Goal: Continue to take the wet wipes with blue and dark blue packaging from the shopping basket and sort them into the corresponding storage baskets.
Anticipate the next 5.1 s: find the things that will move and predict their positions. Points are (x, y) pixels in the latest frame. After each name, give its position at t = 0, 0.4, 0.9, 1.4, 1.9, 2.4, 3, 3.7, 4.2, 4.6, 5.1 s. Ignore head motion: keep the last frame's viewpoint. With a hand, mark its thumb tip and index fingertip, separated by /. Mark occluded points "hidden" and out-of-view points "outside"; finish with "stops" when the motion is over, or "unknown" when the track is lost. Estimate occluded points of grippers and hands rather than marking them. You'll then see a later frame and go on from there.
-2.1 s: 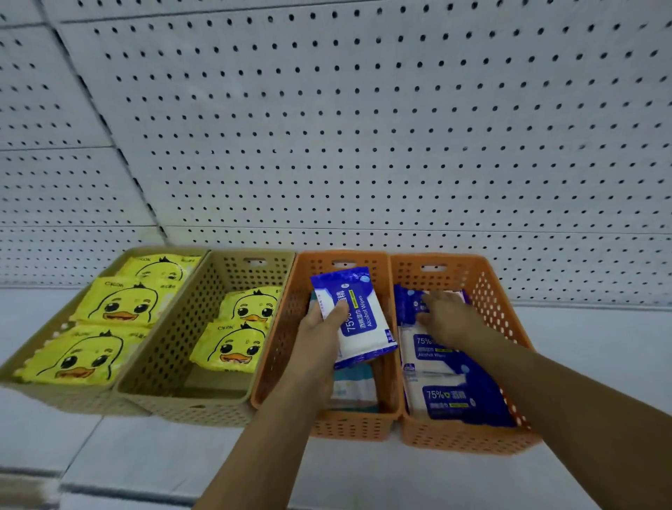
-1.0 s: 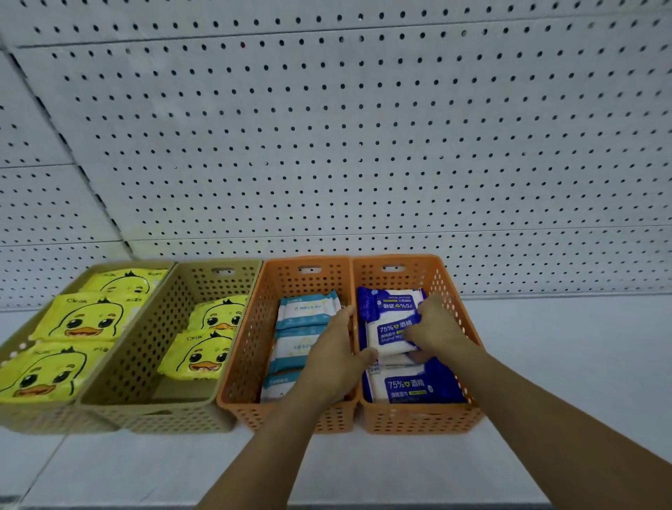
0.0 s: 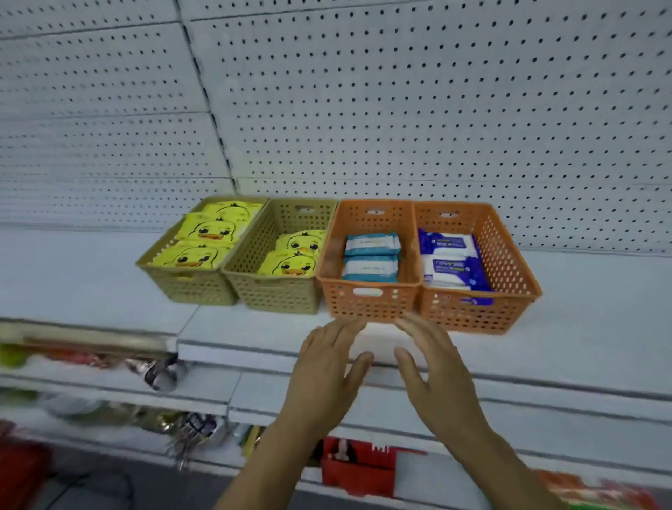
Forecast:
light blue wipes pack: hidden hidden hidden outside outside outside outside outside outside (119, 389) (321, 261)
light blue wipes pack: hidden hidden hidden hidden outside outside outside outside outside (82, 347) (249, 254)
left hand: (370, 350)/(366, 320) outside outside outside outside outside outside outside outside (103, 350)/(118, 335) (255, 246)/(256, 239)
right hand: (399, 347)/(392, 319) outside outside outside outside outside outside outside outside (119, 377)/(142, 377) (338, 261)/(338, 259)

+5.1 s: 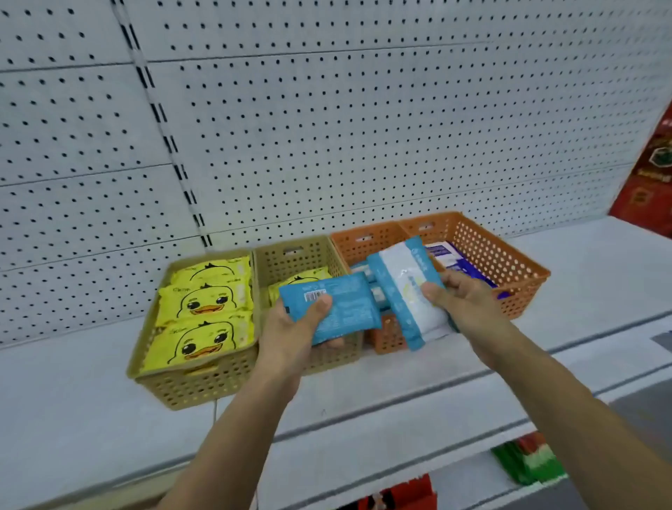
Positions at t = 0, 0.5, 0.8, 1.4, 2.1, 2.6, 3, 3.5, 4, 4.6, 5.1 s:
light blue wipes pack: (412, 291) (405, 290) (399, 307) (398, 303) (398, 303) (392, 308) (399, 301) stops
light blue wipes pack: (331, 307) (338, 261) (348, 262) (371, 246) (376, 284) (383, 283) (383, 283) hidden hidden hidden hidden
left hand: (329, 297)/(321, 290) (326, 258)/(318, 260) (334, 260)/(321, 255) (338, 246)/(346, 256) (372, 288)/(356, 265) (372, 285)/(356, 270) (374, 373)/(354, 341) outside outside outside outside
right hand: (421, 287)/(419, 285) (399, 282)/(396, 281) (395, 302)/(384, 295) (373, 248)/(370, 245) (387, 277)/(370, 265) (375, 300)/(368, 284) (411, 372)/(402, 338) outside outside outside outside

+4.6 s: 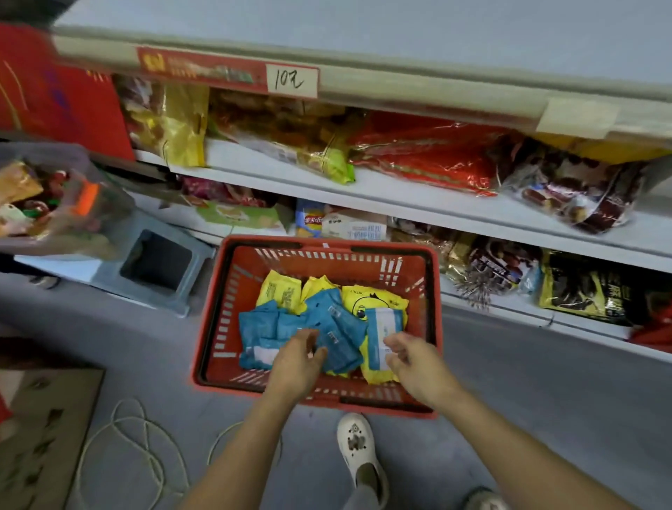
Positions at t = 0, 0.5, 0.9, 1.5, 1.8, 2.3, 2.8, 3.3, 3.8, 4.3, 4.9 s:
light blue wipes pack: (383, 336) (379, 331) (372, 345) outside outside outside hidden outside outside stops
light blue wipes pack: (334, 342) (334, 342) (335, 335) (651, 447) outside hidden hidden outside outside outside outside
left hand: (325, 348)/(316, 332) (333, 334)/(325, 310) (323, 334)/(318, 330) (655, 418)/(629, 368) outside unknown
right hand: (387, 358)/(381, 346) (367, 345)/(395, 306) (368, 336)/(386, 321) outside outside unknown

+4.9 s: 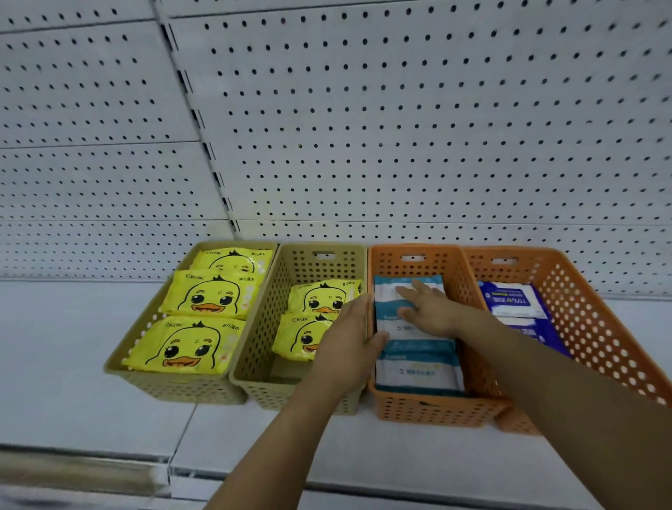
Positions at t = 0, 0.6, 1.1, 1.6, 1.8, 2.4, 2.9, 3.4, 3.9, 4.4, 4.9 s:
left hand: (388, 327)/(381, 292) (362, 423)/(359, 370) outside outside outside outside outside outside outside outside outside
right hand: (397, 310)/(397, 288) (382, 411)/(399, 376) outside outside outside outside outside outside outside outside outside

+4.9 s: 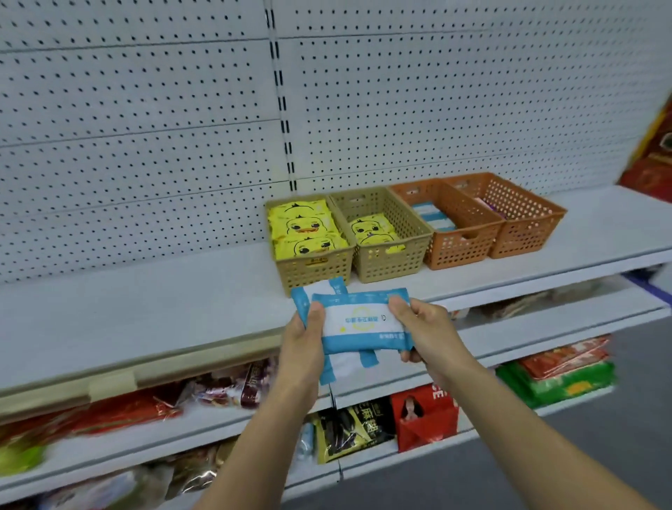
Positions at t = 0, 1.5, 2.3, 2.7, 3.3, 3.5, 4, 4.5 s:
light blue wipes pack: (362, 321) (452, 230) (452, 230) (452, 230) (452, 230) hidden hidden hidden
light blue wipes pack: (331, 324) (428, 193) (416, 206) (425, 207) stops
left hand: (319, 302)/(335, 307) (429, 192)/(421, 186) (429, 211)/(417, 190) (433, 213)/(418, 202) (393, 331)/(378, 311) (360, 397)/(350, 375) outside outside
right hand: (390, 297)/(385, 318) (443, 165)/(437, 174) (431, 208)/(425, 197) (420, 210)/(418, 202) (410, 325)/(405, 305) (394, 398)/(387, 377) outside outside

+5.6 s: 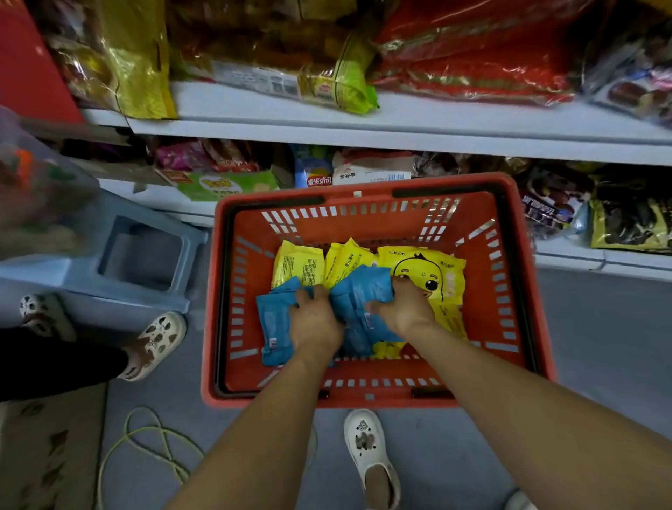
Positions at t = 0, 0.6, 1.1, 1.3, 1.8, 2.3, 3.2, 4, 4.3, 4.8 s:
light blue wipes pack: (368, 298) (619, 369) hidden hidden hidden hidden hidden hidden hidden hidden
light blue wipes pack: (313, 315) (596, 387) hidden hidden hidden hidden hidden hidden hidden hidden
left hand: (334, 318)/(320, 292) (561, 378)/(586, 332) unknown
right hand: (368, 302)/(375, 294) outside/(662, 354) unknown

